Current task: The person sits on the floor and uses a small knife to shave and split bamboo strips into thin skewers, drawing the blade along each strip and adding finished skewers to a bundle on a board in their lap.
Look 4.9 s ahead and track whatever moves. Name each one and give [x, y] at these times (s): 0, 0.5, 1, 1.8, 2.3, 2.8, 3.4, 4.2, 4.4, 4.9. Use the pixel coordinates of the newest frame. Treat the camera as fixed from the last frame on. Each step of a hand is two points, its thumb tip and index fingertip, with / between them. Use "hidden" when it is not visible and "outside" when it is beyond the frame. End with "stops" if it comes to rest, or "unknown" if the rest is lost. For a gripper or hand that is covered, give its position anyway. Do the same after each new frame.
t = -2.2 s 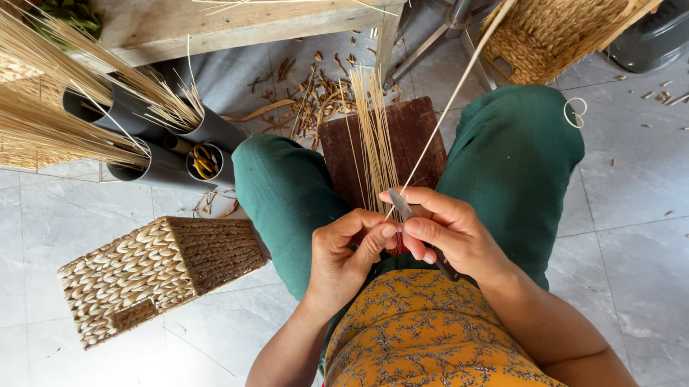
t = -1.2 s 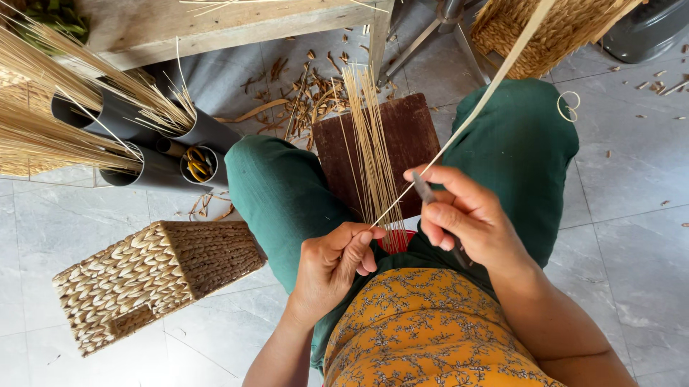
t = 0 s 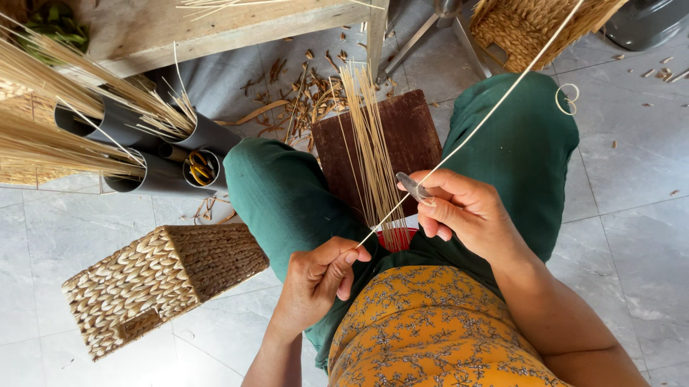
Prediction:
small black-handled knife: [426, 200] [460, 189] [483, 177] [527, 161] [589, 142] [653, 148] [476, 183] [447, 201] [514, 165] [471, 176]
thin bamboo strip: [469, 135] [471, 143] [453, 163] [418, 193] [433, 191] [348, 186] [384, 199] [392, 212] [367, 220] [387, 199]
left hand: [354, 253]/[365, 258] [336, 269]/[346, 271] [308, 281]/[317, 280] [275, 289]/[284, 288] [265, 286]/[275, 286] [243, 284]/[256, 284] [277, 291]/[285, 278] [386, 225]/[391, 216] [371, 224]/[378, 217] [363, 219]/[367, 210]
right hand: [426, 202]/[409, 184] [454, 178]/[439, 160] [476, 164]/[465, 142] [528, 141]/[519, 118] [604, 111]/[602, 89] outside [466, 162]/[447, 134] [443, 187]/[424, 167] [499, 151]/[482, 125] [464, 155]/[447, 134]

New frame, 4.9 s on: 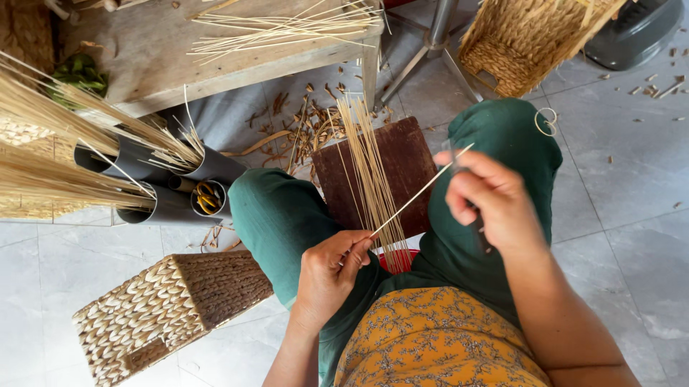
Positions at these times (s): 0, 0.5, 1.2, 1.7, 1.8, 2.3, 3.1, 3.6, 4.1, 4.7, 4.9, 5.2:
small black-handled knife: [467, 197] [508, 109] [487, 107] [483, 105] [483, 106] [474, 108] [469, 129] [529, 131] [446, 189] [536, 154] [576, 142] [428, 207]
thin bamboo strip: [388, 221] [300, 96] [289, 9] hidden hidden hidden hidden hidden hidden hidden hidden hidden
thin bamboo strip: [351, 191] [351, 191] [351, 191] [351, 191] [351, 191] [351, 191] [351, 116] [464, 146] [451, 171] [400, 205] [383, 183] [414, 179]
left hand: [365, 241]/[369, 233] [285, 106]/[286, 105] outside [335, 101]/[318, 98] [340, 112]/[321, 116] [353, 114]/[351, 121] [349, 88]/[356, 90] [418, 182]/[421, 176] [401, 208]/[396, 203] [365, 228]/[360, 226] [349, 220]/[349, 216] [384, 214]/[385, 211]
right hand: [459, 177]/[442, 157] [513, 80]/[499, 65] [490, 92]/[472, 86] [486, 93]/[469, 90] [484, 94]/[468, 91] [470, 91]/[453, 85] [460, 106]/[440, 90] [526, 114]/[515, 89] [447, 190]/[430, 171] [544, 134]/[525, 120] [577, 122]/[562, 96] [433, 214]/[411, 178]

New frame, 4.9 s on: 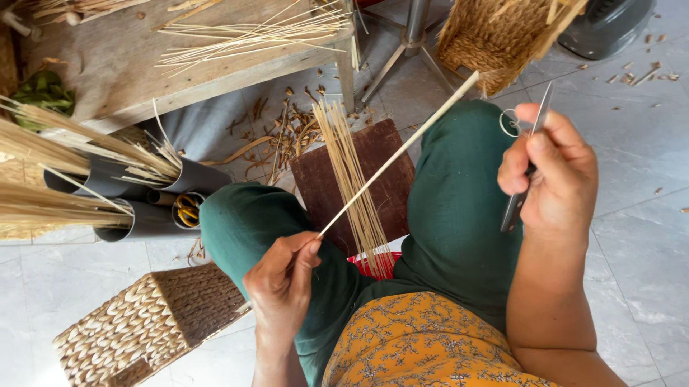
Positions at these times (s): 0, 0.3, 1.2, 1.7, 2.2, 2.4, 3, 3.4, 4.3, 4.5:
small black-handled knife: [527, 159] [393, 225] [516, 154] [388, 213] [514, 157] [451, 202] [400, 206] [441, 203] [499, 172] [385, 217]
thin bamboo strip: [361, 193] [390, 188] [347, 209] [382, 200] [346, 213] [365, 203] [390, 205] [381, 222] [343, 215] [375, 201]
left hand: [316, 241]/[316, 237] [350, 234]/[351, 231] [320, 250]/[325, 248] [348, 241]/[351, 237] [323, 249]/[327, 245] [336, 241]/[342, 237] [353, 242]/[358, 241] [347, 255]/[350, 254] [315, 253]/[321, 252] [339, 244]/[345, 243]
right hand: [526, 140]/[512, 115] [398, 231]/[376, 197] [516, 132]/[504, 108] [390, 216]/[371, 201] [512, 135]/[500, 113] [446, 190]/[426, 162] [400, 211]/[381, 198] [431, 186]/[412, 173] [492, 152]/[481, 121] [397, 224]/[376, 192]

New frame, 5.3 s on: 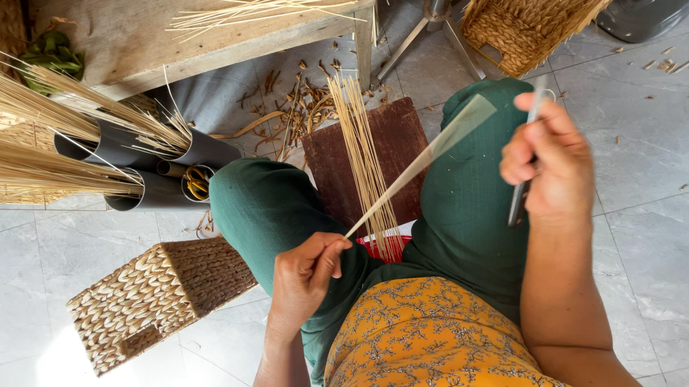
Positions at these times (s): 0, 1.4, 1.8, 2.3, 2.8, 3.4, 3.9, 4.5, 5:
small black-handled knife: [527, 153] [420, 220] [426, 215] [446, 195] [440, 182] [529, 155] [427, 198] [395, 194] [402, 193]
thin bamboo strip: [377, 204] [254, 186] [385, 180] [433, 155] [413, 163] [383, 166] [411, 154] [377, 158] [388, 146]
left hand: [340, 242]/[347, 242] [280, 196]/[280, 187] [358, 187]/[359, 180] [350, 196]/[350, 183] [356, 222]/[360, 215] [326, 235]/[331, 228] [346, 225]/[350, 217] [349, 215]/[353, 208] [352, 216]/[360, 210]
right hand: [530, 128]/[517, 108] [429, 226]/[402, 214] [414, 204]/[397, 173] [437, 183]/[420, 155] [432, 174]/[413, 154] [525, 136]/[520, 94] [417, 185]/[411, 150] [403, 204]/[390, 180] [412, 204]/[410, 150]

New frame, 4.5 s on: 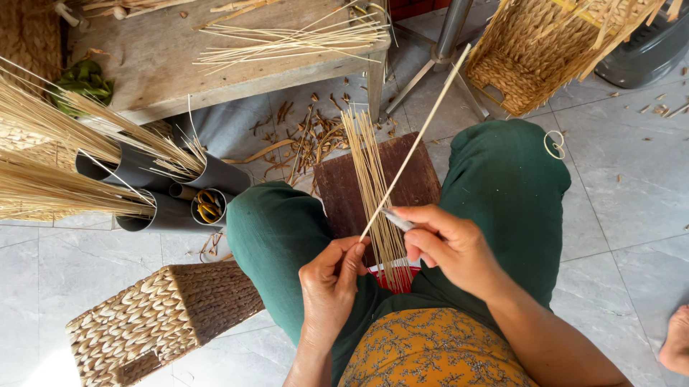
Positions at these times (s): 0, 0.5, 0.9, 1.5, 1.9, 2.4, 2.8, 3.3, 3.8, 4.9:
small black-handled knife: [407, 226] [414, 226] [455, 209] [439, 211] [479, 176] [391, 217] [453, 154] [382, 251] [423, 194] [359, 255]
thin bamboo strip: [390, 190] [400, 179] [399, 187] [399, 206] [314, 166] [362, 185] [370, 200] [362, 191] [349, 228] [384, 175]
left hand: [360, 246]/[364, 239] [364, 247]/[371, 241] [365, 249]/[373, 242] [344, 267]/[351, 264] [296, 252]/[306, 247] [339, 238]/[354, 238] [320, 261]/[334, 261] [330, 253]/[339, 249] [314, 273]/[324, 270] [335, 265]/[343, 260]
right hand: [414, 236]/[401, 211] [424, 237]/[423, 183] [439, 207]/[437, 162] [434, 199]/[420, 176] [471, 155]/[461, 131] [375, 207]/[358, 195] [446, 130]/[439, 122] [365, 240]/[345, 220] [414, 175]/[399, 163] [359, 255]/[342, 246]

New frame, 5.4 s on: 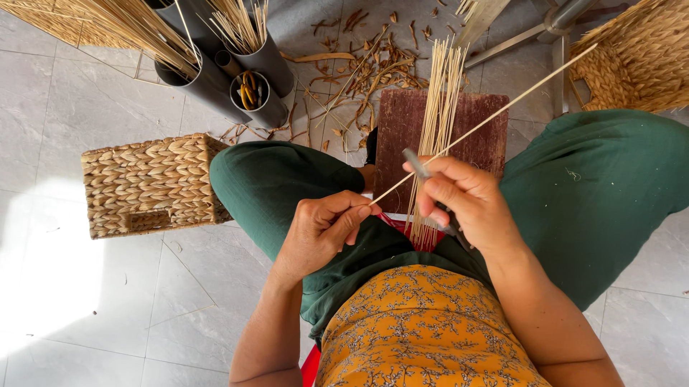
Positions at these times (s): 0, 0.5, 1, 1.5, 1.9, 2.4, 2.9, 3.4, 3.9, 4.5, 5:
small black-handled knife: [437, 200] [500, 177] [403, 201] [452, 191] [529, 151] [428, 187] [428, 187] [491, 152] [466, 167] [446, 182] [528, 177]
thin bamboo strip: [458, 142] [413, 131] [460, 139] [433, 161] [404, 164] [430, 147] [434, 146] [412, 140] [419, 159] [427, 156] [401, 142]
left hand: [365, 207]/[374, 210] [330, 205]/[341, 209] [365, 207]/[375, 210] [343, 215]/[352, 222] [310, 211]/[320, 218] [386, 183]/[399, 182] [387, 184]/[396, 185] [367, 183]/[377, 187] [379, 190]/[389, 194] [395, 184]/[405, 186] [351, 186]/[363, 191]
right hand: [434, 181]/[415, 166] [499, 154]/[487, 120] [405, 202]/[388, 185] [448, 171]/[431, 154] [540, 124]/[529, 106] [421, 178]/[403, 158] [418, 174]/[403, 162] [483, 128]/[470, 103] [463, 141]/[447, 131] [435, 164]/[419, 149] [516, 109]/[505, 97]

